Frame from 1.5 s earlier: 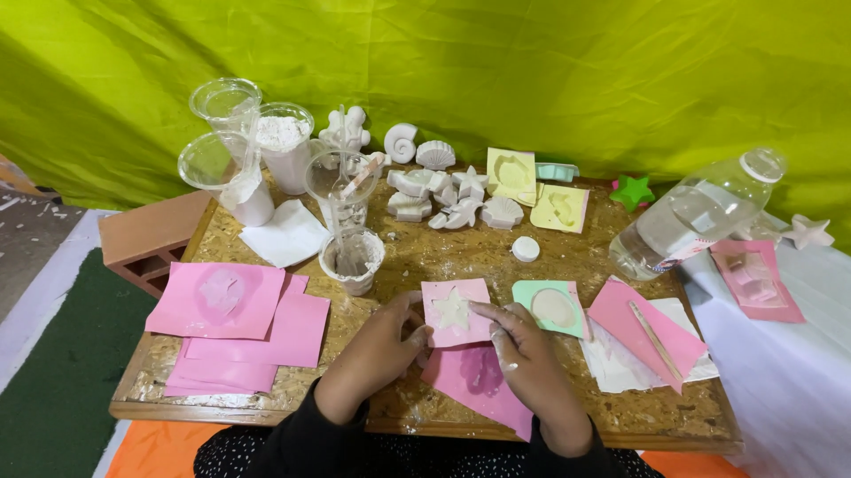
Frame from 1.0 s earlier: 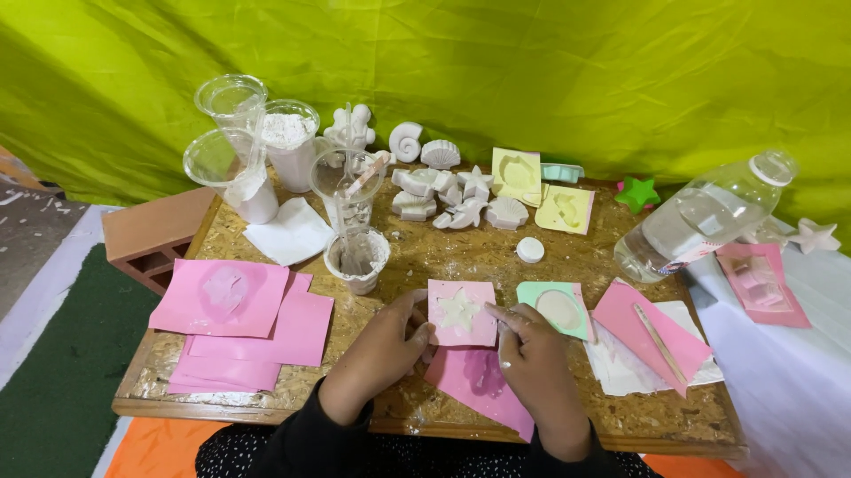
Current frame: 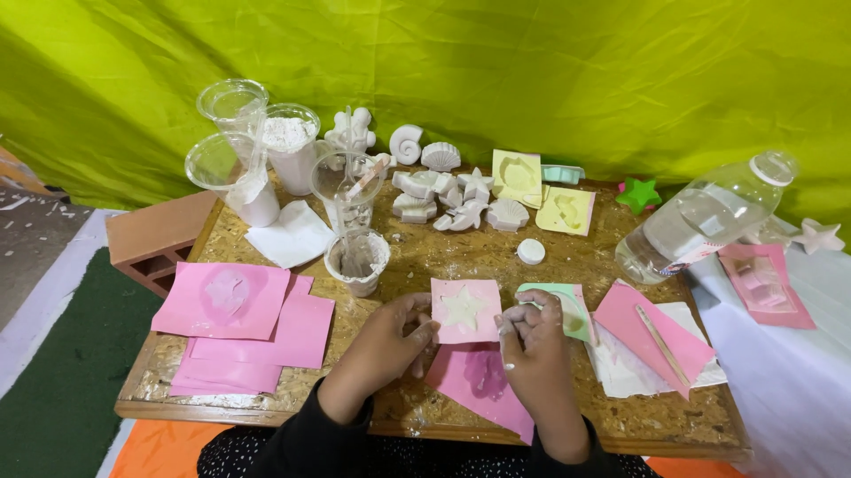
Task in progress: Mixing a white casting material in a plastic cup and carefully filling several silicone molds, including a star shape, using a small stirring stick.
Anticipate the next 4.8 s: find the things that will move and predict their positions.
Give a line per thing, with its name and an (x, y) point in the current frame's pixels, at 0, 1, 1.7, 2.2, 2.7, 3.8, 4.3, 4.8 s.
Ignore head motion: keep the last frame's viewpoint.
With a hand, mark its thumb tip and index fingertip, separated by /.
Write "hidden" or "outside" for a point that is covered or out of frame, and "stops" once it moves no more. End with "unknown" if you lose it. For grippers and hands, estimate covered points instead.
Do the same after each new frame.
right hand: (498, 324)/(511, 299) (488, 363)/(479, 321) (500, 328)/(506, 292) (499, 330)/(502, 300) (488, 336)/(490, 275) (475, 335)/(479, 271) (477, 338)/(474, 281) (504, 353)/(502, 294)

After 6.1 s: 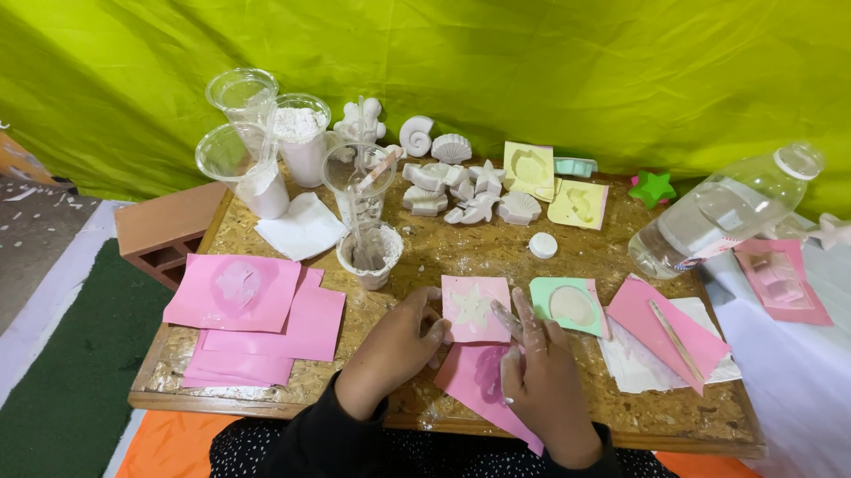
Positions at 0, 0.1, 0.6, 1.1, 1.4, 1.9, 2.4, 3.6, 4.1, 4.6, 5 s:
white tissue: (302, 227) (302, 227) (302, 227) (302, 227) (302, 220) (169, 259) (486, 337) (514, 316) (546, 337) (513, 325) (525, 362)
left hand: (447, 322)/(444, 295) (447, 322)/(444, 294) (413, 319)/(405, 328) (321, 266)/(297, 236) (295, 253)/(303, 256) (162, 295)/(167, 304) (454, 330)/(453, 342) (451, 320)/(448, 288) (450, 320)/(445, 285) (449, 320)/(444, 282) (448, 319)/(439, 280)
right hand: (514, 351)/(520, 292) (521, 349)/(524, 292) (531, 343)/(552, 286) (531, 342)/(551, 287) (530, 341)/(552, 286) (533, 351)/(575, 289) (508, 388)/(521, 355) (516, 346)/(503, 305) (531, 342)/(541, 335) (510, 342)/(500, 313) (524, 369)/(506, 353)

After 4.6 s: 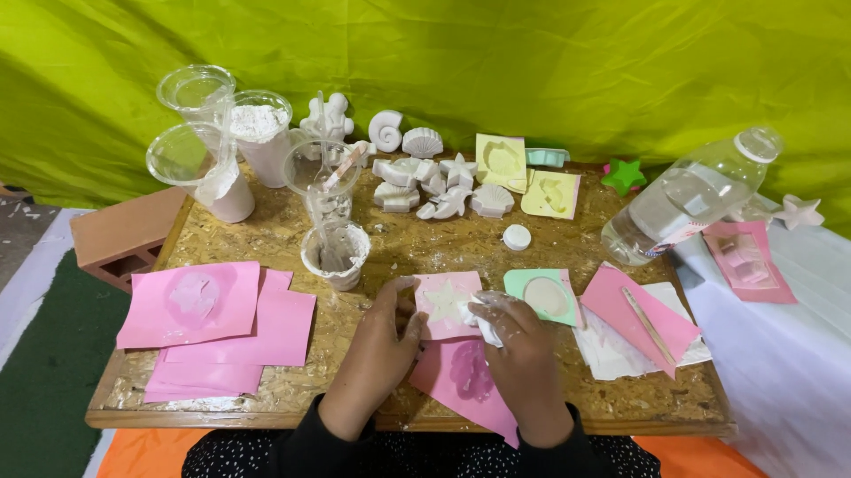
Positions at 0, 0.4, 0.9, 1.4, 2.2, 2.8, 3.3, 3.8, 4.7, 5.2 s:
pink star silicone mold: (448, 305) (450, 304) (449, 304) (454, 303) (454, 304) (469, 300) (462, 294) (465, 297) (470, 290) (482, 292)
white tissue: (484, 319) (498, 356) (498, 333) (511, 332) (508, 332) (516, 331) (452, 309) (284, 284) (345, 259) (345, 259)
plain pink paper: (638, 317) (638, 317) (638, 317) (638, 317) (638, 317) (638, 317) (638, 317) (638, 317) (638, 317) (654, 304)
wooden stirring stick: (646, 325) (646, 325) (646, 325) (646, 325) (646, 325) (646, 325) (646, 325) (646, 325) (652, 304) hidden
left hand: (421, 317)/(416, 279) (421, 316)/(411, 277) (420, 321)/(410, 272) (424, 316)/(417, 282) (427, 317)/(424, 297) (441, 319)/(432, 268) (441, 321)/(441, 290) (439, 319)/(434, 291) (441, 318)/(436, 283) (450, 314)/(438, 271)
right hand: (486, 336)/(474, 307) (501, 361)/(482, 347) (481, 321)/(484, 319) (493, 322)/(488, 322) (496, 325)/(493, 323) (503, 320)/(506, 320) (450, 328)/(446, 298) (267, 360)/(259, 346) (665, 322)/(657, 316) (684, 320)/(686, 289)

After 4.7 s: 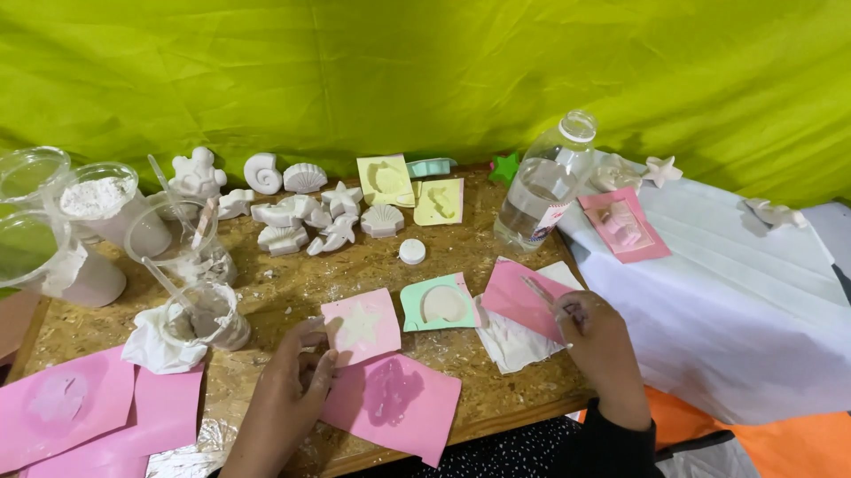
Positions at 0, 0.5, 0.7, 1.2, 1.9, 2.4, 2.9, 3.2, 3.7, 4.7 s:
pink star silicone mold: (362, 327) (373, 327) (372, 329) (370, 330) (371, 328) (370, 327) (375, 323) (378, 305) (380, 305) (358, 294)
mint green silicone mold: (439, 304) (439, 304) (439, 304) (439, 304) (439, 304) (439, 304) (439, 304) (439, 304) (439, 304) (465, 299)
plain pink paper: (527, 299) (542, 302) (537, 304) (533, 308) (556, 286) (502, 304) (465, 337) (556, 280) (563, 285) (511, 283)
wooden stirring stick: (547, 300) hidden hidden hidden hidden (561, 309) stops
left hand: (335, 361)/(330, 326) (344, 355)/(331, 313) (344, 358)/(332, 314) (346, 358)/(335, 318) (351, 359)/(336, 316) (348, 359)/(333, 313) (349, 333)/(337, 305) (344, 309)/(335, 277) (356, 287)/(348, 263) (444, 271)/(442, 282)
right hand: (565, 313)/(559, 309) (584, 307)/(581, 277) (577, 309)/(568, 275) (532, 366)/(536, 312) (568, 329)/(576, 309) (554, 331)/(550, 322) (527, 341)/(523, 317) (579, 297)/(590, 273) (599, 300)/(606, 279) (506, 315)/(512, 291)

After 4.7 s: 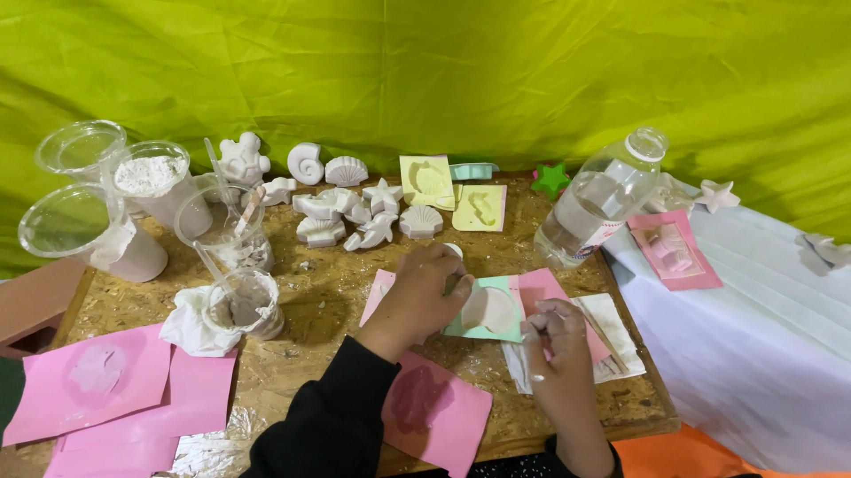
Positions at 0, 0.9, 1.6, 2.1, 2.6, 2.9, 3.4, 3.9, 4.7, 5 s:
mint green silicone mold: (487, 309) (486, 277) (507, 307) (513, 315) (461, 258) (454, 256) (449, 249) (460, 262) (464, 338) (474, 341)
pink paper with wet stain: (432, 409) (432, 409) (432, 409) (432, 409) (432, 409) (432, 409) (422, 389) (545, 321) (490, 307) (499, 310)
plain pink paper: (552, 303) (548, 317) (643, 280) (536, 281) (531, 296) (476, 371) stops
left hand: (468, 279)/(464, 290) (453, 253)/(470, 255) (485, 282)/(502, 292) (492, 289)/(518, 298) (431, 244)/(453, 245) (422, 236)/(442, 237) (416, 234)/(438, 235) (430, 242)/(451, 247) (490, 299)/(503, 309) (492, 294)/(513, 304)
right hand: (529, 330)/(537, 306) (548, 359)/(550, 314) (679, 333)/(690, 305) (598, 344)/(584, 319) (603, 363)/(568, 347) (490, 462)/(472, 398) (490, 408)/(466, 384) (596, 333)/(595, 312) (518, 363)/(492, 336) (499, 364)/(496, 324)

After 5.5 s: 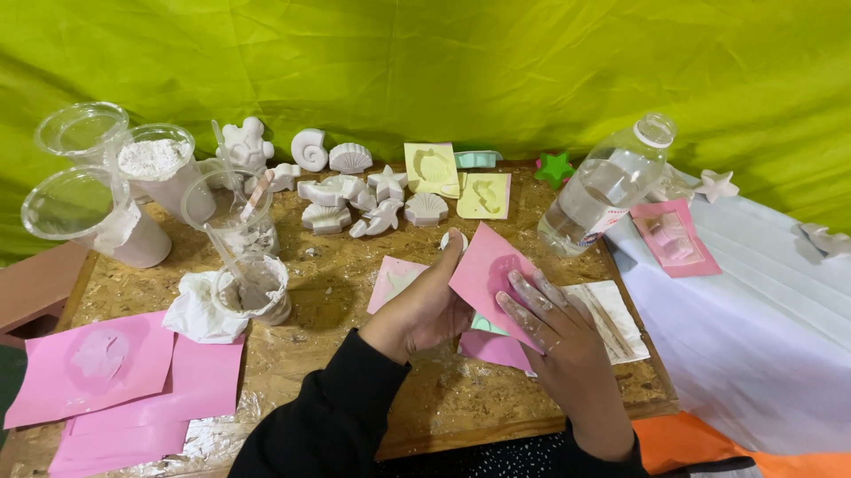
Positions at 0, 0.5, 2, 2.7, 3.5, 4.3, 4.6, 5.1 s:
pink star silicone mold: (395, 281) (395, 281) (395, 281) (395, 281) (414, 311) (470, 308) (478, 315) (443, 349)
mint green silicone mold: (487, 324) (553, 278) (525, 165) (790, 300) stops
pink paper with wet stain: (503, 283) (529, 241) (514, 167) (784, 300) stops
left hand: (456, 233)/(513, 271) (440, 230)/(502, 274) (230, 333)/(272, 333) (264, 253)/(255, 277) (394, 274)/(394, 282) (430, 279)/(437, 282) (433, 289)/(438, 291) (402, 314)/(406, 325)
right hand: (513, 331)/(502, 297) (549, 298)/(552, 276) (529, 159)/(546, 173) (567, 209)/(581, 195) (443, 318)/(454, 294) (507, 304)/(521, 284) (510, 317)/(521, 294) (486, 350)/(485, 321)

